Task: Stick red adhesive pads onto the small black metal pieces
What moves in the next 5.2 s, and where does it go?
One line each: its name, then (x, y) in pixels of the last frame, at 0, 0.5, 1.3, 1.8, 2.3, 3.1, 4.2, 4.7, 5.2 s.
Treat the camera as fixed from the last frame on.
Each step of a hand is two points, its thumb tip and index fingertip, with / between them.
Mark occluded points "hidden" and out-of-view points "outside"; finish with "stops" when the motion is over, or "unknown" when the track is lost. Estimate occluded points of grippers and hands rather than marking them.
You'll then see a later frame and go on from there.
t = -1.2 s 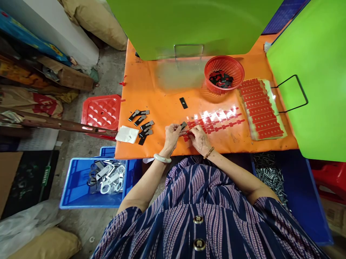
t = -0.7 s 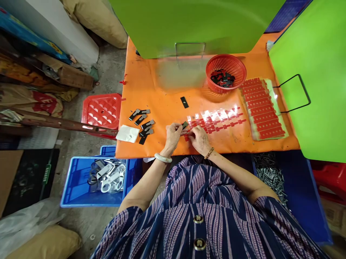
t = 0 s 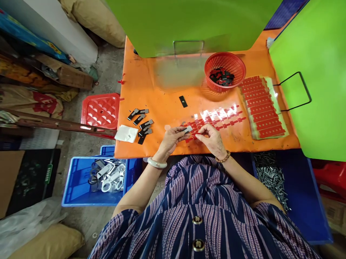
small black metal piece: (187, 130) (191, 137) (193, 138) (193, 137) (192, 137) stops
left hand: (185, 132)/(186, 129) (193, 141)/(195, 135) (195, 141)/(197, 135) (194, 142)/(197, 135) (197, 140)/(197, 136) (196, 137)/(195, 133) (194, 138)/(194, 135) stops

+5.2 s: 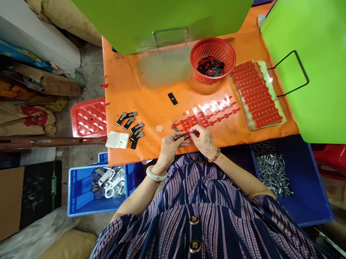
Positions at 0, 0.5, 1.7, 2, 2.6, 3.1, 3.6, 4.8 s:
small black metal piece: (182, 136) (182, 137) (208, 134) (216, 131) (225, 132) (229, 131) (216, 67) hidden
small black metal piece: (172, 99) (172, 99) (172, 99) (172, 99) (172, 99) (172, 99) (172, 99) (177, 106)
red adhesive pad: (187, 136) (187, 137) (212, 135) (220, 132) (228, 133) (231, 132) hidden hidden
left hand: (187, 137)/(185, 134) (186, 137)/(185, 134) (212, 136)/(208, 132) (217, 133)/(214, 129) (229, 131)/(225, 130) (222, 130)/(222, 126) (189, 141)/(192, 131) (173, 136)/(172, 133)
right hand: (191, 133)/(190, 135) (193, 133)/(195, 125) (217, 132)/(213, 137) (229, 128)/(221, 134) (236, 131)/(228, 134) (236, 131)/(233, 133) (205, 81)/(210, 66) (176, 108)/(176, 104)

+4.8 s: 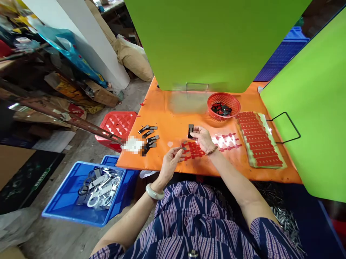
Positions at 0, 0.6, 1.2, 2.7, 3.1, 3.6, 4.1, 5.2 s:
small black metal piece: (191, 131) (199, 160) (198, 168) (186, 142) (186, 142) (186, 142) (189, 146) (196, 162)
red adhesive pad: hidden hidden hidden (195, 146) (195, 145) (194, 148) (203, 149) (200, 162)
left hand: (183, 151)/(182, 150) (197, 163)/(194, 167) (196, 169)/(195, 172) (186, 142)/(184, 143) (185, 143)/(184, 143) (186, 142)/(184, 142) (189, 147)/(187, 145) (198, 164)/(198, 160)
right hand: (191, 132)/(191, 129) (203, 160)/(203, 155) (198, 170)/(200, 163) (198, 148)/(195, 147) (198, 148)/(196, 145) (196, 150)/(196, 151) (200, 149)/(202, 150) (204, 162)/(205, 164)

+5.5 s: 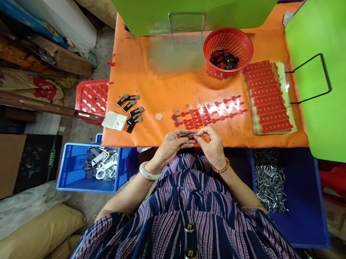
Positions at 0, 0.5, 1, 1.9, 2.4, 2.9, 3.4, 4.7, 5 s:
small black metal piece: (187, 135) (186, 134) (185, 134) (181, 132) (182, 134) stops
red adhesive pad: (192, 135) (191, 135) (190, 134) (187, 132) (188, 134) (188, 134) (187, 134) (183, 135) hidden
left hand: (190, 138)/(191, 133) (189, 137)/(190, 133) (190, 136)/(190, 132) (187, 133)/(185, 130) (187, 135)/(185, 132) stops
right hand: (197, 135)/(198, 137) (196, 135)/(198, 137) (195, 135)/(197, 137) (191, 135)/(191, 136) (193, 133)/(193, 135) (193, 133)/(193, 135) (192, 133)/(192, 135) (185, 134)/(189, 137) (185, 134)/(189, 138)

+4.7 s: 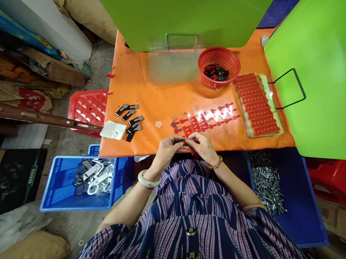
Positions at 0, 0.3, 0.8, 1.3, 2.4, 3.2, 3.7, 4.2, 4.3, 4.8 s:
small black metal piece: (180, 141) (182, 141) (209, 86) hidden hidden hidden hidden hidden hidden hidden
left hand: (186, 141)/(184, 139) (188, 141)/(184, 140) (180, 134)/(178, 130) (184, 138)/(187, 129) (175, 133)/(177, 124) (175, 133)/(176, 124) (175, 133)/(177, 124) (176, 134)/(178, 126) (176, 135)/(178, 125) (174, 136)/(173, 124)
right hand: (186, 139)/(189, 142) (186, 140)/(190, 144) (211, 91)/(213, 95) (215, 117)/(214, 109) (212, 134)/(215, 124) (240, 95)/(245, 91) (239, 97)/(244, 91) (241, 97)/(244, 93) (232, 100)/(236, 93) (201, 132)/(202, 120)

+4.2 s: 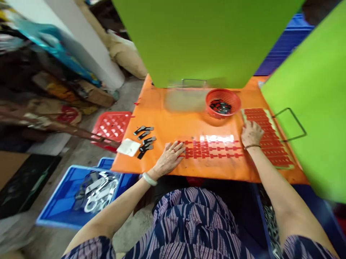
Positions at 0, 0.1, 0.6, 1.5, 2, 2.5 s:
left hand: (182, 157)/(185, 149) (182, 157)/(185, 148) (181, 158)/(181, 146) (156, 144)/(154, 137) (153, 136)/(153, 131) (153, 145)/(153, 137)
right hand: (243, 127)/(245, 123) (235, 129)/(238, 123) (206, 157)/(207, 145) stops

